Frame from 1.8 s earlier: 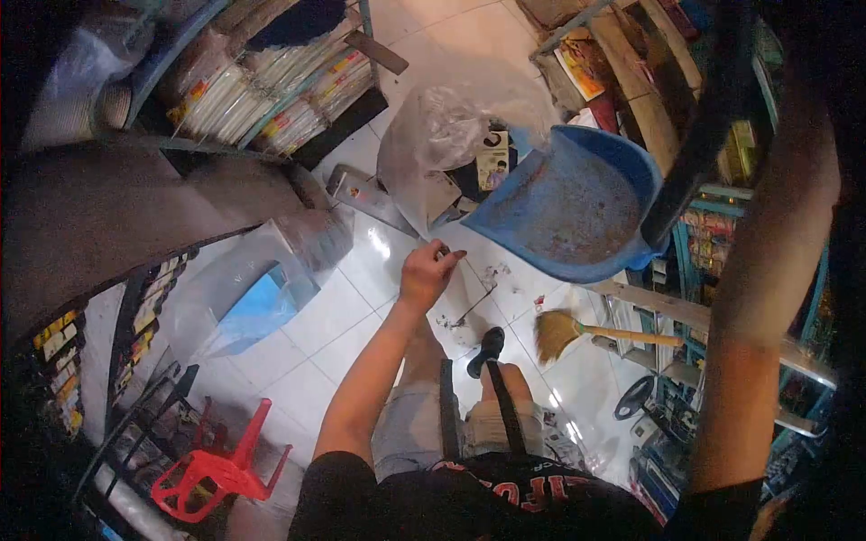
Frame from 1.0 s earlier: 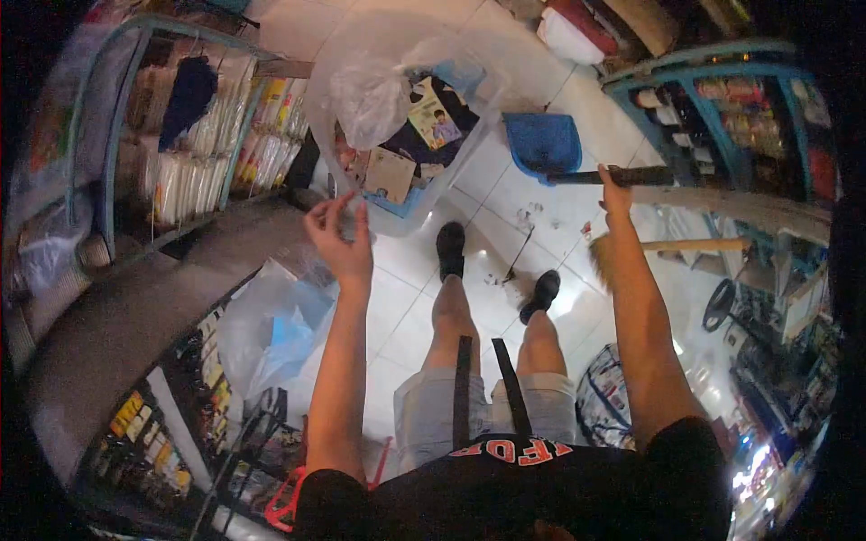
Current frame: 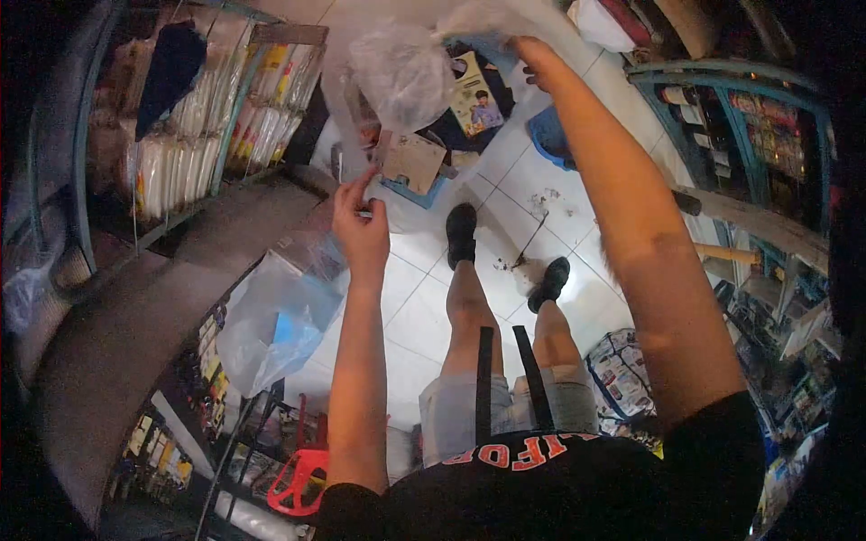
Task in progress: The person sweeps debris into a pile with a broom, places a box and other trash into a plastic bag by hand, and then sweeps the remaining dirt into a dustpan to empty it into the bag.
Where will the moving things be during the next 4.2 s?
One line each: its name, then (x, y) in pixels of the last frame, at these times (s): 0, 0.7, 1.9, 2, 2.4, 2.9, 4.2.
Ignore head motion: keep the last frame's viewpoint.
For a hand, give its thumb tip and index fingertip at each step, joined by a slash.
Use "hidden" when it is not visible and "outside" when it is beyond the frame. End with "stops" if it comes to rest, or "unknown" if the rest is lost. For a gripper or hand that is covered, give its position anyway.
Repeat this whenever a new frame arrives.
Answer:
light blue cardboard box: (487, 51) (501, 34) (445, 38) (471, 53) (531, 6) (443, 111) (468, 116)
clear plastic trash bag: (413, 108) (378, 108) (347, 130) (345, 139) (351, 137) (352, 133) (426, 124)
left hand: (374, 202)/(368, 170) (354, 201)/(336, 174) (354, 196)/(295, 166) (351, 200)/(294, 167) (337, 191)/(320, 165) (316, 143)/(288, 102) (477, 159)/(465, 86)
right hand: (501, 41)/(506, 47) (525, 42)/outside (473, 61)/outside (486, 81)/outside unknown

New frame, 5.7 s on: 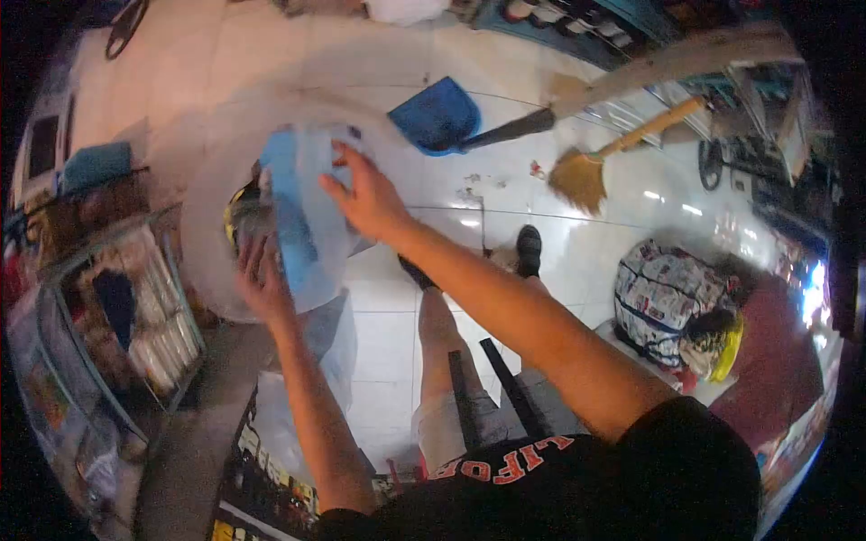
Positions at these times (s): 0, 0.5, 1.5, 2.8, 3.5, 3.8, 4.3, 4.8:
blue long-handled dustpan: (440, 119) (440, 119) (441, 129) (435, 128) (441, 127) (439, 124) (447, 204) (413, 309)
straw broom with wooden handle: (601, 158) (601, 158) (585, 210) (597, 147) (583, 175) (618, 190) (546, 195) (505, 191)
left hand: (269, 247)/(266, 235) (544, 160)/(486, 128) (505, 193)/(493, 194) (492, 150)/(470, 156) (520, 143)/(498, 156) (512, 177)/(491, 179) (476, 371)/(463, 365) (437, 442)/(429, 439)
right hand: (332, 183)/(344, 157) (648, 191)/(646, 185) (644, 253)/(636, 250) (622, 202)/(629, 199) (647, 279)/(649, 263) (663, 315)/(671, 297) (577, 310)/(588, 295) (576, 378)/(571, 357)

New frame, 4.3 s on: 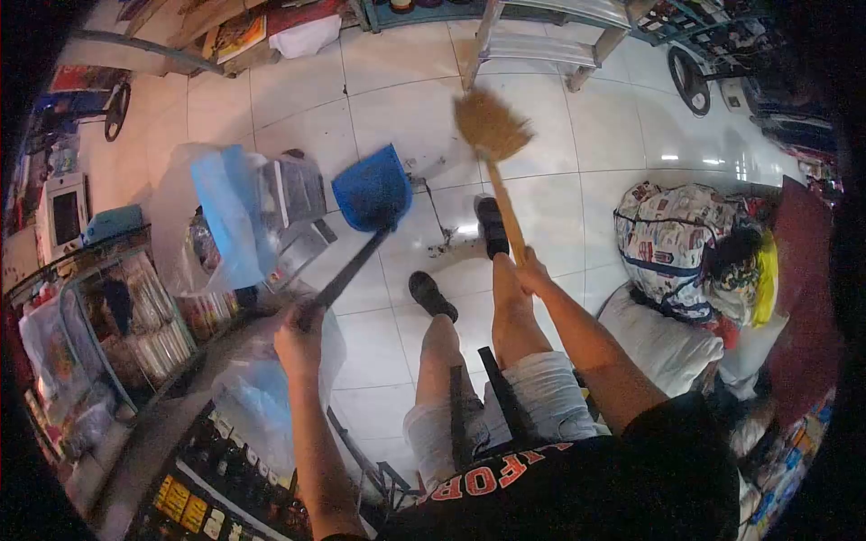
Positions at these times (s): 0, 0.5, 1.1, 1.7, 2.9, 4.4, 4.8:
blue long-handled dustpan: (374, 192) (369, 325) (396, 366) (407, 385) (404, 370) (444, 315) (445, 320)
straw broom with wooden handle: (490, 160) (399, 199) (450, 286) (390, 346) (282, 180) (582, 243) (492, 300)
left hand: (317, 314)/(308, 310) (351, 418)/(344, 414) (397, 474)/(388, 470) (419, 472)/(407, 469) (420, 465)/(411, 465) (374, 358)/(368, 357) (383, 358)/(377, 356)
right hand: (520, 262)/(530, 241) (471, 329)/(468, 304) (514, 344)/(509, 346) (463, 384)/(461, 370) (320, 227)/(320, 217) (571, 314)/(576, 298) (515, 393)/(526, 363)

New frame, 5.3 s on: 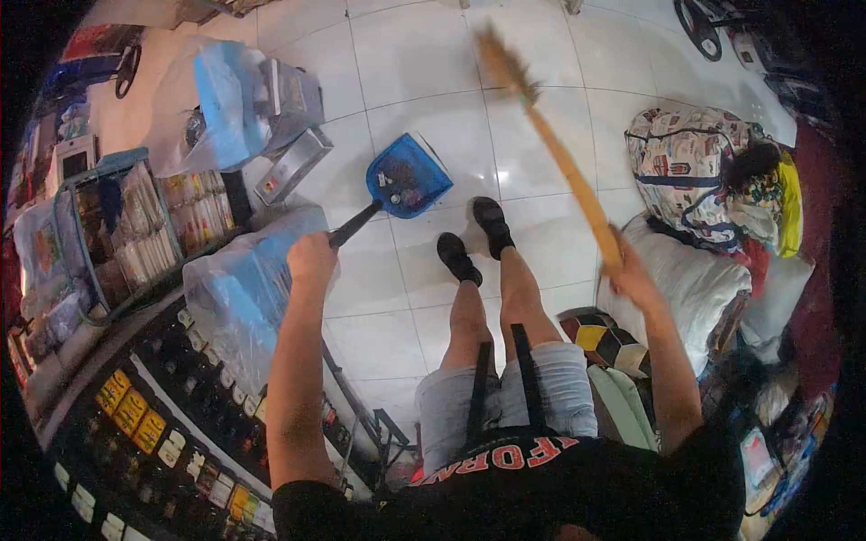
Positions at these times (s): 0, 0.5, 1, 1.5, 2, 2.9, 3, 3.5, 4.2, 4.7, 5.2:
blue long-handled dustpan: (407, 179) (376, 210) (367, 219) (128, 173) (66, 212) (173, 356) (202, 364) (273, 419) (283, 514) (419, 533) (463, 534)
straw broom with wooden handle: (533, 111) (430, 201) (489, 171) (563, 223) (568, 228) (499, 202) (439, 209) (413, 291) (451, 399) (485, 283) (521, 431)
left hand: (331, 244)/(326, 242) (322, 280)/(317, 280) (371, 314)/(375, 316) (291, 467)/(284, 432) (218, 361)/(182, 358) (244, 472)/(238, 427) (276, 492)/(263, 446) outside/(356, 505) outside outside/(485, 537) outside/(516, 534)
right hand: (604, 272)/(609, 228) (477, 303)/(486, 293) (570, 324)/(575, 280) (585, 286)/(590, 290) (594, 293)/(597, 287) (588, 324)/(596, 303) (568, 332)/(567, 304) (482, 285)/(481, 282) (531, 376)/(527, 364) (570, 260)/(564, 246) (566, 402)/(567, 390)

